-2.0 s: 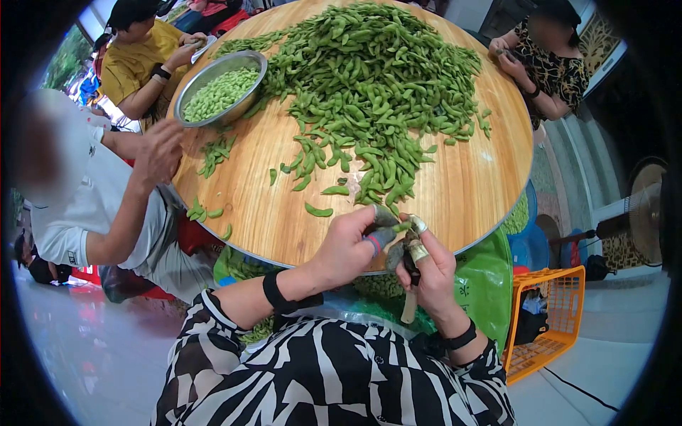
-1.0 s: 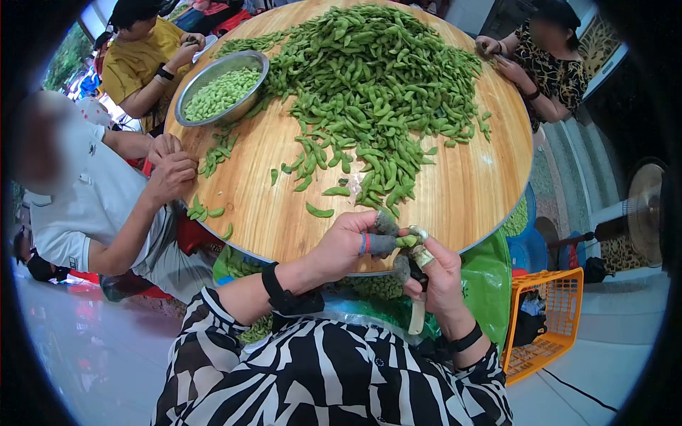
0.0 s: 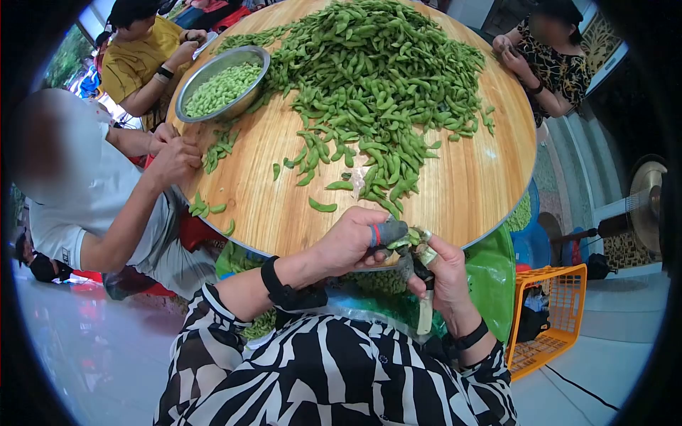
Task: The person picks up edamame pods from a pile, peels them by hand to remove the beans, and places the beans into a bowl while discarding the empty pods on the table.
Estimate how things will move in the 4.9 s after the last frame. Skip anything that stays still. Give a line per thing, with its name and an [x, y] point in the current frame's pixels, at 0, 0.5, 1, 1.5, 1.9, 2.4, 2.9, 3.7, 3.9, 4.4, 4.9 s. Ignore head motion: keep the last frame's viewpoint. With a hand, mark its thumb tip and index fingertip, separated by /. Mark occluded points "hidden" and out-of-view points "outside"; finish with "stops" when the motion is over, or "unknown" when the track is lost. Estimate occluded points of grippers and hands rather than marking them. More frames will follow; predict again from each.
small knife with pale handle: [426, 296] [435, 290] [443, 289] [420, 295] [421, 300] [418, 294] [417, 291] [427, 299] [427, 304] [436, 302] [429, 222]
green edamame pod: [406, 240] [413, 263] [423, 279] [319, 218] hidden hidden hidden hidden hidden hidden hidden
green edamame pod: [339, 186] [339, 186] [339, 186] [339, 186] [339, 186] [342, 192] [404, 232] [407, 243] [407, 246] [415, 253] [411, 273]
left hand: [400, 227]/[392, 249] [401, 266]/[407, 267] [405, 293]/[407, 282] [316, 231]/[313, 216] [295, 209]/[298, 194] [353, 203]/[353, 197] [398, 237]/[403, 227] [401, 248]/[403, 238] [386, 250]/[386, 244] [410, 241]/[408, 253] [395, 272]/[395, 273]
right hand: [422, 248]/[405, 235] [422, 267]/[422, 261] [435, 285]/[438, 277] [411, 300]/[407, 286] [403, 287]/[396, 266] [415, 260]/[397, 242] [420, 251]/[402, 225] [427, 252]/[403, 235] [424, 253]/[402, 235] [428, 262]/[414, 243] [427, 219]/[430, 207]

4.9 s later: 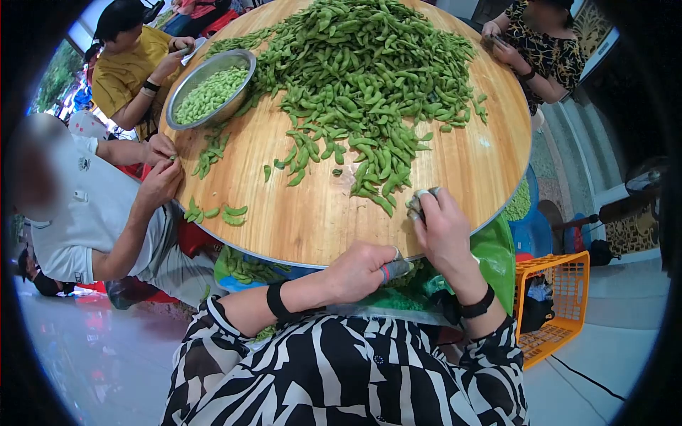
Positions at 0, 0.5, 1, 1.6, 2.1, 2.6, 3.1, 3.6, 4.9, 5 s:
small knife with pale handle: [422, 216] [419, 262] [512, 316] [432, 237] [400, 284] [409, 284] [407, 287] [410, 286] [424, 294] [423, 288]
green edamame pod: [406, 268] [398, 271] [348, 256] hidden hidden hidden hidden hidden hidden hidden
green edamame pod: hidden hidden hidden hidden [314, 196] [352, 222] [383, 232] [389, 233] [398, 244] [399, 245]
left hand: [390, 269]/[390, 269] [385, 275]/[383, 266] [341, 266]/[341, 253] [287, 191]/[280, 182] [314, 203]/[311, 197] [369, 233]/[371, 220] [376, 237]/[376, 208] [385, 238]/[377, 205] [390, 240]/[390, 217] [392, 245]/[390, 218]
right hand: [420, 213]/[422, 201] [418, 259]/[422, 250] [514, 306]/[506, 287] [432, 225]/[418, 209] [387, 252]/[369, 243] [403, 243]/[381, 225] [401, 247]/[384, 225] [401, 248]/[384, 230] [412, 253]/[396, 237] [411, 252]/[401, 243]

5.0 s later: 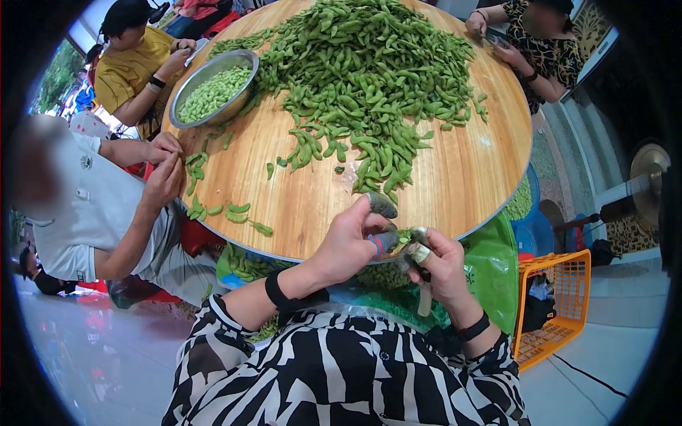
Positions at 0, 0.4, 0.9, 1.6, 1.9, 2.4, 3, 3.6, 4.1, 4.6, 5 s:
small knife with pale handle: [425, 283] [430, 267] [421, 273] [426, 290] [425, 289] [415, 282] [420, 283] [431, 263] [424, 282] [435, 282] [430, 279]
green edamame pod: [401, 241] [403, 254] [401, 272] hidden hidden hidden hidden hidden hidden hidden hidden
green edamame pod: hidden hidden hidden hidden [301, 183] [399, 223] [405, 229] [410, 243] hidden hidden hidden
green edamame pod: hidden hidden hidden hidden hidden hidden hidden hidden [385, 200] [388, 206] [416, 216]
left hand: [394, 241]/[392, 214] [392, 258]/[399, 229] [388, 277]/[397, 257] [290, 167]/[290, 159] [291, 192]/[296, 182] [391, 227]/[397, 216] [398, 236]/[398, 218] [401, 236]/[401, 220] [323, 244]/[330, 236] [378, 213]/[384, 202] [408, 221]/[408, 217]
right hand: [413, 247]/[403, 239] [411, 258]/[414, 252] [411, 277]/[412, 266] [419, 264]/[401, 255] [417, 255]/[397, 242] [411, 244]/[396, 221] [417, 244]/[404, 219] [416, 260]/[410, 234] [409, 285]/[406, 273] [428, 261]/[410, 246] [433, 234]/[418, 212]

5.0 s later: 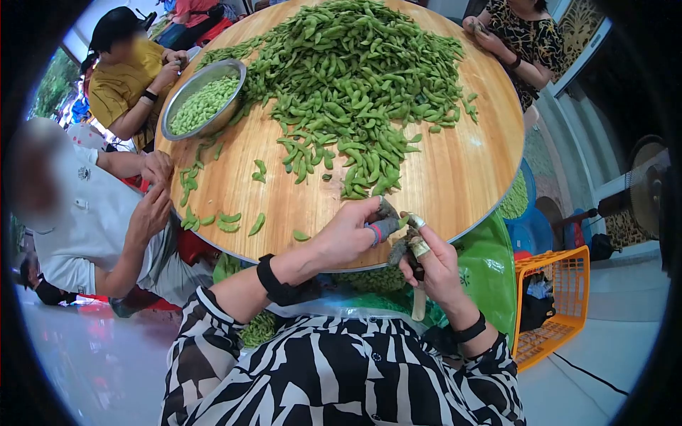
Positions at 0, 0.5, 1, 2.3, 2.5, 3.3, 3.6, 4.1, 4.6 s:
small knife with pale handle: [419, 284] [413, 289] [421, 291] [424, 281] [426, 276] [431, 262] [419, 282] [408, 284] [416, 290]
green edamame pod: [402, 222] [401, 228] [406, 237] [404, 244] [398, 256] [391, 249] [395, 256] [285, 232] hidden
left hand: [394, 227]/[395, 223] [393, 231]/[397, 226] [395, 232]/[405, 231] [394, 243]/[396, 250] [386, 248]/[389, 250] [380, 256]/[382, 244] [376, 258]/[382, 243] [271, 231]/[279, 219] [387, 188]/[387, 177]
right hand: [419, 239]/[405, 217] [417, 241]/[397, 221] [419, 244]/[399, 228] [412, 245]/[407, 239] [406, 252]/[410, 248] [417, 258]/[421, 250] [397, 271]/[399, 261] [396, 287]/[394, 277] [407, 259]/[394, 258]

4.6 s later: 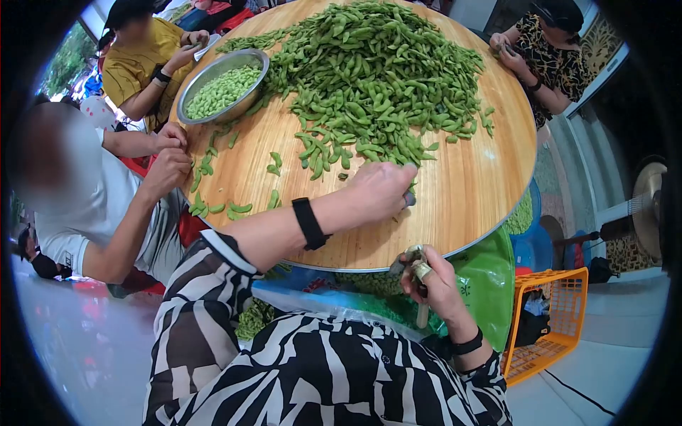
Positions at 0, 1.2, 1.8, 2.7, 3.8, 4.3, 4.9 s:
small knife with pale handle: [423, 296] [413, 297] [420, 297] [422, 299] [429, 280] [417, 281] [421, 283]
green edamame pod: [408, 192] [401, 238] [408, 239] [411, 240] [404, 251] [378, 260] hidden
left hand: [403, 193]/[403, 182] [393, 245]/[396, 230] [395, 241]/[395, 226] [399, 237]/[399, 240] [392, 256]/[398, 245] [364, 267]/[371, 254] [348, 196]/[352, 189]
right hand: [417, 265]/[404, 262] [417, 253]/[398, 238] [419, 253]/[405, 232] [421, 256]/[406, 238] [410, 267]/[416, 257] [401, 284]/[404, 275] [406, 283]/[404, 277]

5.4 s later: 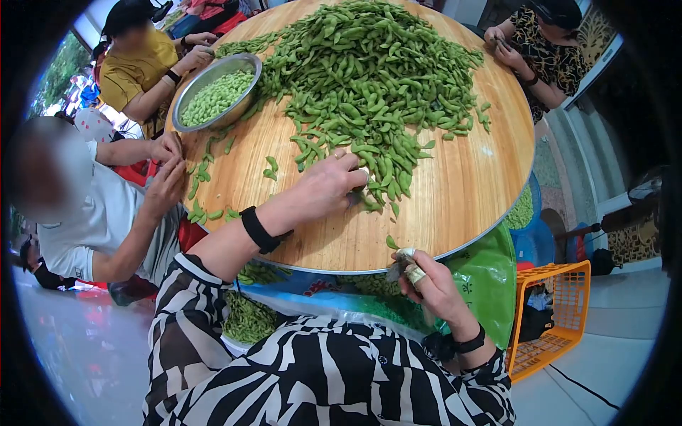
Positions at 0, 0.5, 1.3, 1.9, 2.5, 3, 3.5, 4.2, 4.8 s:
small knife with pale handle: [422, 296] [419, 295] [415, 296] [421, 295] [422, 302] [422, 294] [425, 285] [416, 286] [421, 282]
green edamame pod: hidden [363, 189] [411, 232] [410, 235] [406, 241] [410, 242] [407, 262] [401, 276] [399, 277]
left hand: [348, 194]/[355, 185] [365, 201]/[368, 191] [398, 235]/[402, 222] [397, 243]/[403, 233] [398, 243]/[402, 229] [399, 242]/[401, 247] [397, 259]/[396, 266] [385, 288]/[385, 288] [387, 291]/[386, 289]
right hand: [413, 268]/[396, 257] [414, 256]/[397, 238] [416, 249]/[402, 224] [420, 255]/[402, 231] [423, 251]/[404, 232] [418, 255]/[406, 237] [400, 274]/[407, 260] [402, 293]/[406, 277] [407, 287]/[405, 270]

